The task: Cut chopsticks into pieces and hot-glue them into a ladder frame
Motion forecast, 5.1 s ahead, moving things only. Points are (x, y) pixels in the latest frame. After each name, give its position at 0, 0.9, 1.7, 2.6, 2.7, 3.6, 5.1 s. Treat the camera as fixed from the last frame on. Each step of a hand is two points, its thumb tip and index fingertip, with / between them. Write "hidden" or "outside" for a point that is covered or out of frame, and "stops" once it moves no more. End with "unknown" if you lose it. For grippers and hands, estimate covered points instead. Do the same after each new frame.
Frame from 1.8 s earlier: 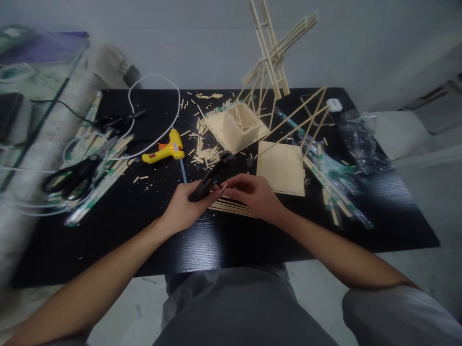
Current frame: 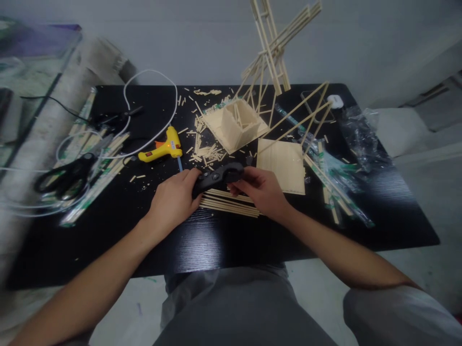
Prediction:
black cutting shears: (215, 179) (216, 179) (215, 178) (206, 169) (203, 169) (201, 172) (214, 177)
left hand: (196, 190)/(199, 178) (198, 189)/(200, 175) (196, 191)/(198, 178) (220, 189)/(218, 191) (220, 191)/(219, 192) (218, 191)/(214, 191) (196, 189)/(196, 181)
right hand: (229, 180)/(231, 183) (230, 178)/(231, 183) (230, 179)/(231, 184) (225, 190)/(231, 184) (224, 190)/(230, 186) (227, 183)/(228, 185) (230, 181)/(234, 183)

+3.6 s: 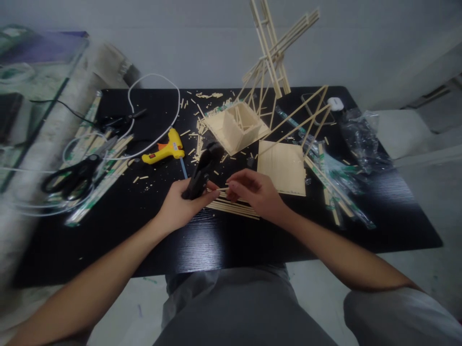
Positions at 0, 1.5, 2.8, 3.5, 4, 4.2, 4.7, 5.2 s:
black cutting shears: (202, 173) (216, 178) (206, 169) (203, 166) (203, 166) (203, 166) (208, 172) (213, 176)
short chopstick piece: hidden hidden hidden (246, 176) (240, 175) (237, 174) (231, 183) (229, 182)
left hand: (219, 192)/(215, 192) (198, 190)/(198, 182) (200, 180)/(197, 180) (198, 176)/(194, 178) (197, 176)/(194, 177) (198, 176)/(195, 178) (202, 182)/(200, 182) (201, 187)/(202, 180)
right hand: (228, 184)/(229, 187) (231, 183)/(235, 184) (231, 178)/(232, 175) (255, 178)/(242, 174) (244, 172)/(237, 174) (239, 176)/(231, 173) (233, 179)/(237, 180) (232, 183)/(232, 180)

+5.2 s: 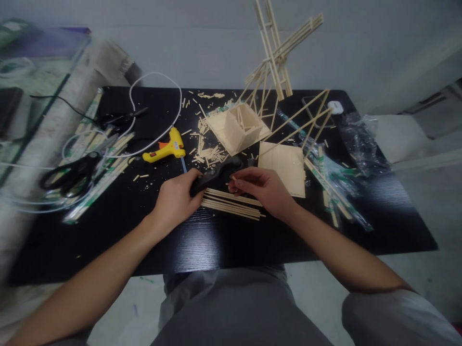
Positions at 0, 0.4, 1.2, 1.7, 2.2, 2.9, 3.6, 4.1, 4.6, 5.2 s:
black cutting shears: (214, 176) (216, 180) (218, 180) (219, 180) (219, 180) (219, 180) (218, 180) (188, 156) (193, 156) (194, 156)
left hand: (201, 187)/(202, 180) (199, 190)/(203, 175) (199, 192)/(204, 175) (198, 190)/(202, 175) (199, 191)/(201, 178) (200, 191)/(201, 180) (198, 192)/(200, 184) (194, 166)/(189, 173) stops
right hand: (233, 183)/(233, 180) (235, 185)/(240, 176) (232, 185)/(236, 181) (231, 187)/(235, 183) (231, 188)/(240, 185) (232, 186)/(240, 185) (231, 187)/(239, 186) (235, 180)/(232, 182) (230, 185)/(226, 184) (217, 170)/(210, 170)

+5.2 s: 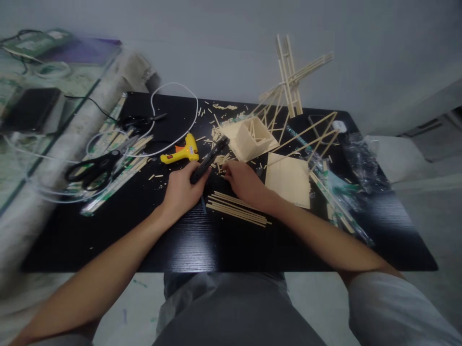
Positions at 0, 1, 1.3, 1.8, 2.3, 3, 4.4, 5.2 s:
black cutting shears: (209, 161) (214, 167) (217, 169) (222, 175) (220, 173) (224, 187) (212, 178) (221, 190)
left hand: (208, 171)/(204, 177) (213, 175)/(208, 181) (214, 178)/(211, 180) (215, 184)/(214, 184) (219, 184)/(217, 185) (232, 200)/(228, 189) (213, 184)/(214, 177) (213, 197)/(213, 197)
right hand: (227, 176)/(221, 175) (240, 189)/(236, 192) (241, 185)/(235, 185) (243, 189)/(235, 189) (238, 185)/(235, 187) (232, 193)/(229, 191) (240, 192)/(259, 180) (246, 193)/(267, 180)

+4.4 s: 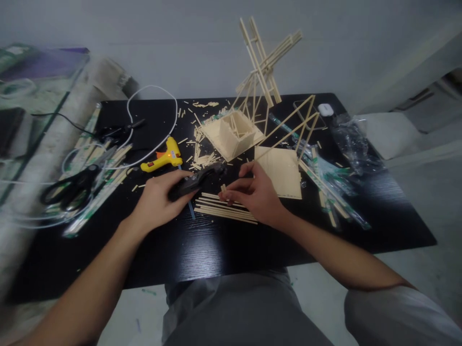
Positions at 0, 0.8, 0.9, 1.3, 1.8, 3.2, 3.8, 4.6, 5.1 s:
black cutting shears: (195, 182) (207, 193) (207, 193) (207, 192) (207, 190) (204, 177) (201, 179) (202, 179) (206, 193)
small bunch of short chopstick pieces: (224, 189) (227, 193) (228, 193) (228, 192) (227, 192) (227, 190) (220, 195) (218, 199) hidden
left hand: (196, 188)/(197, 180) (199, 201)/(199, 200) (199, 201)/(197, 202) (197, 201)/(196, 202) (197, 197)/(191, 200) (200, 180)/(188, 207) (219, 203)/(215, 193) (219, 200)/(216, 198) (220, 211)/(216, 194)
right hand: (221, 194)/(243, 178) (226, 195)/(250, 176) (226, 195)/(250, 177) (225, 196)/(250, 176) (224, 193)/(248, 175) (227, 192)/(243, 178) (217, 198)/(228, 185) (214, 207)/(223, 196) (217, 203)/(225, 190)

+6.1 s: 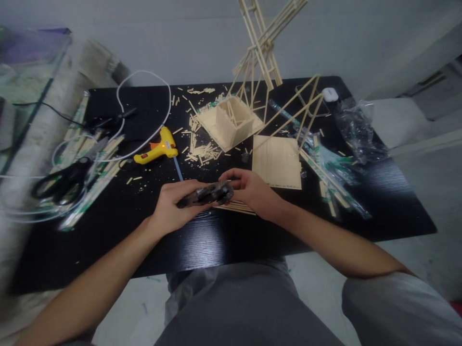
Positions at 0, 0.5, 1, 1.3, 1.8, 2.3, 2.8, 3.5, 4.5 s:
black cutting shears: (204, 194) (204, 197) (204, 211) (209, 219) (193, 175) (202, 184) (202, 185) (204, 182) (205, 188)
small bunch of short chopstick pieces: hidden hidden (212, 189) (214, 189) (222, 181) (221, 187) (223, 186) stops
left hand: (216, 203)/(214, 189) (212, 203)/(215, 184) (200, 202)/(210, 186) (201, 205)/(210, 186) (192, 180)/(191, 173) (191, 191)/(197, 179) (190, 193)/(194, 185) (191, 191)/(191, 191) (189, 194)/(196, 192)
right hand: (216, 198)/(220, 183) (215, 198)/(224, 178) (211, 196)/(212, 193) (210, 196)/(208, 197) (218, 185)/(218, 189) (218, 192)/(224, 198) (219, 190)/(226, 198) (220, 188)/(227, 195) (224, 196)/(227, 203)

